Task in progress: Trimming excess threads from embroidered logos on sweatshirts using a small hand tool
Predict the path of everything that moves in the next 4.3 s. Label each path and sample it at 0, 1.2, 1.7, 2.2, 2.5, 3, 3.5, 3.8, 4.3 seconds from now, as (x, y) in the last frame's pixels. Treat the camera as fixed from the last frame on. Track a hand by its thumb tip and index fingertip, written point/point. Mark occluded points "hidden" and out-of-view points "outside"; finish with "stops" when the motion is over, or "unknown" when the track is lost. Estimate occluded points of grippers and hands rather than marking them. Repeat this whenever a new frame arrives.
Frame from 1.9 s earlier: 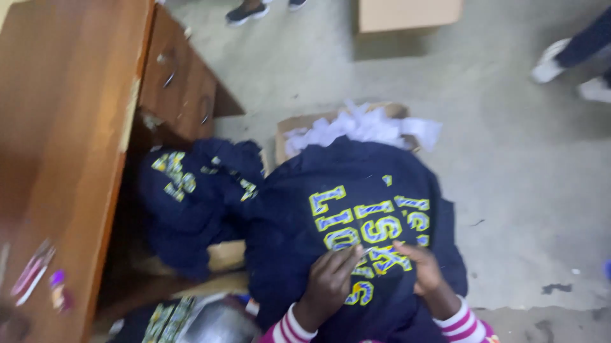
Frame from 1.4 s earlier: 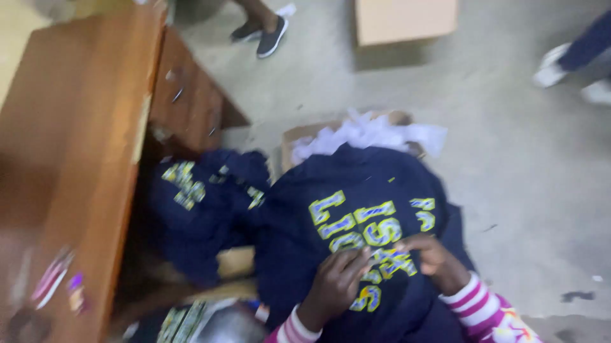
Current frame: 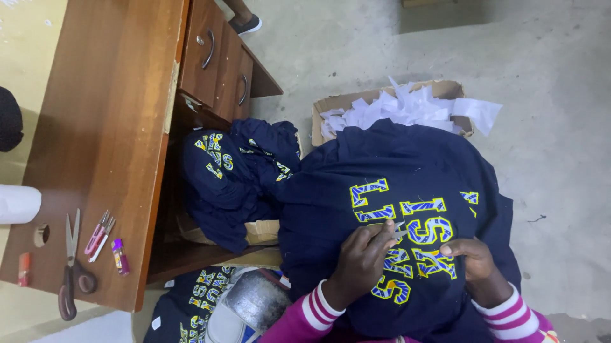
small thread snips: (395, 232) (389, 219) (392, 219) (393, 220) (393, 226) (412, 219) (414, 221) (412, 221) (416, 215)
left hand: (390, 241)/(393, 221) (384, 230)/(386, 211) (388, 227)/(391, 211) (388, 229)/(391, 210) (388, 234)/(391, 212) (405, 231)/(412, 209) (407, 231)/(413, 211) (405, 230)/(411, 211) (404, 224)/(412, 207)
right hand: (448, 251)/(430, 239) (444, 264)/(437, 261) (448, 269)/(442, 266) (449, 270)/(444, 265) (441, 266)/(431, 261) (437, 270)/(431, 266) (433, 268)/(430, 262) (436, 266)/(429, 254) (442, 264)/(435, 255)

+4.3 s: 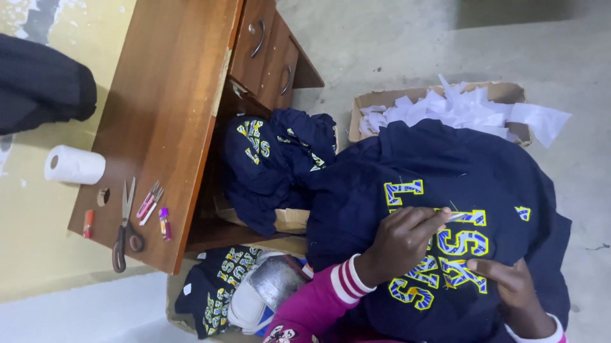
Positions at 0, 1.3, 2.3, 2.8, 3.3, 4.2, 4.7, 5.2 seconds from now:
small thread snips: (451, 218) (443, 234) (447, 235) (446, 243) (464, 326) (435, 266) (429, 271) (430, 268)
navy ISK LIONS sweatshirt: (432, 242) (424, 230) (428, 235) (426, 232) (428, 230) stops
left hand: (437, 226)/(448, 209) (439, 246)/(443, 225) (439, 241)/(451, 223) (440, 254)/(449, 233) (453, 331)/(469, 312) (428, 271)/(437, 258) (421, 278)/(432, 265) (423, 274)/(430, 260)
right hand: (473, 273)/(467, 263) (492, 262)/(483, 234) (493, 268)/(482, 235) (493, 269)/(472, 242) (487, 271)/(466, 253) (499, 260)/(467, 249) stops

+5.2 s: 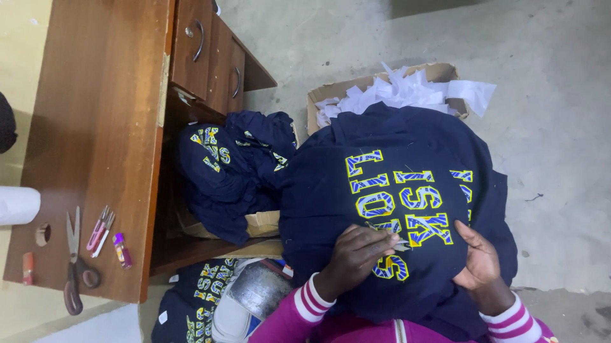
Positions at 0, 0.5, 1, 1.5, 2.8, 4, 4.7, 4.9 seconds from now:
small thread snips: (398, 244) (394, 242) (395, 241) (396, 238) (386, 224) (395, 236) (395, 234) (396, 230)
left hand: (393, 251)/(397, 236) (392, 252)/(394, 236) (392, 250)/(396, 234) (392, 247)/(395, 228) (385, 237)/(389, 221) (390, 240)/(395, 230) (394, 238)/(398, 228) (388, 236)/(393, 224)
right hand: (460, 226)/(433, 220) (461, 225)/(437, 220) (463, 225)/(436, 219) (451, 264)/(425, 246) (461, 267)/(440, 240) (451, 259)/(426, 229) stops

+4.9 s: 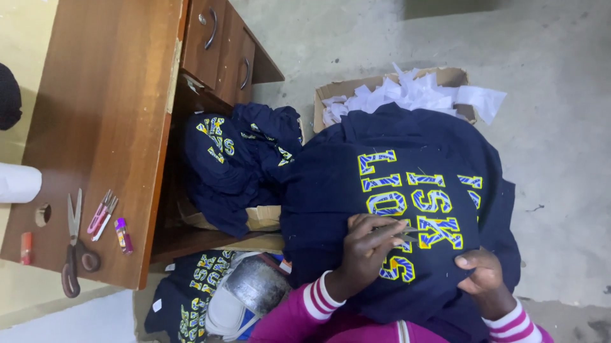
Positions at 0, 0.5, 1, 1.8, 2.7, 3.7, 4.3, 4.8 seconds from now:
small thread snips: (406, 232) (409, 275) (402, 276) (383, 238) (386, 237) (391, 244) (393, 253) (397, 253)
left hand: (397, 238)/(403, 227) (404, 285)/(410, 268) (396, 283)/(402, 269) (390, 245)/(387, 228) (388, 241)/(389, 230) (389, 252)/(390, 238) (390, 261)/(390, 245) (391, 259)/(396, 247)
right hand: (461, 264)/(436, 232) (450, 239)/(427, 228) (431, 246)/(421, 247) (448, 242)/(438, 232) (446, 239)/(433, 229) (432, 247)/(427, 232) (427, 249)/(423, 231) (429, 241)/(423, 228)

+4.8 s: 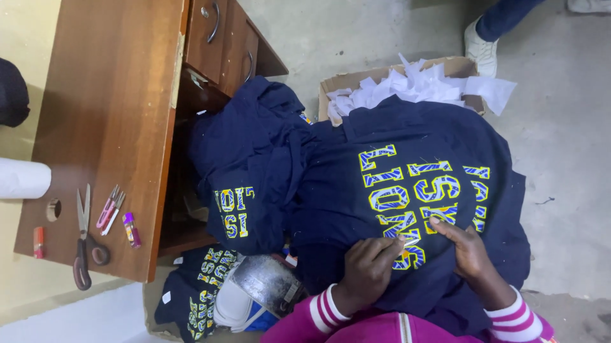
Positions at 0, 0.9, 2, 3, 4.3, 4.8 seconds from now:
small thread snips: (403, 247) (379, 234) (361, 240) stops
navy ISK LIONS sweatshirt: (408, 200) (410, 204) (417, 207) (426, 208) stops
left hand: (398, 252)/(402, 240) (383, 243)/(382, 225) (365, 252)/(357, 234) stops
right hand: (436, 235)/(430, 222) (444, 237)/(429, 218) (454, 240)/(444, 216) (479, 265)/(467, 245) (482, 264)/(469, 246) (483, 260)/(469, 242)

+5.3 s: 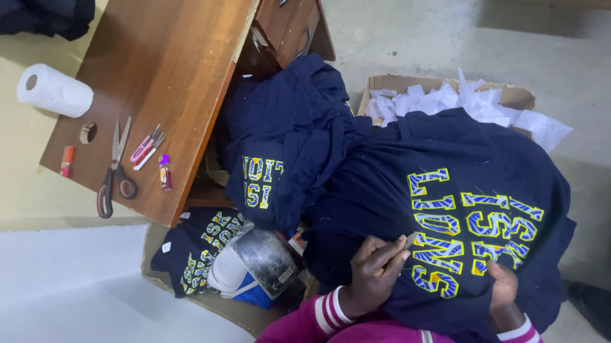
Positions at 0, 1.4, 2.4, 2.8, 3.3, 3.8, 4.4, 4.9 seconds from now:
small thread snips: (408, 242) (409, 229) (408, 256) (409, 258) stops
navy ISK LIONS sweatshirt: (456, 226) (429, 217) (453, 203) stops
left hand: (406, 256)/(405, 241) (411, 242)/(409, 222) (403, 266)/(403, 252) (404, 265)/(403, 253) stops
right hand: (506, 281)/(494, 261) (440, 301)/(422, 277) (488, 265)/(468, 250) (489, 267)/(468, 250) (487, 267)/(466, 247) (492, 265)/(471, 244) stops

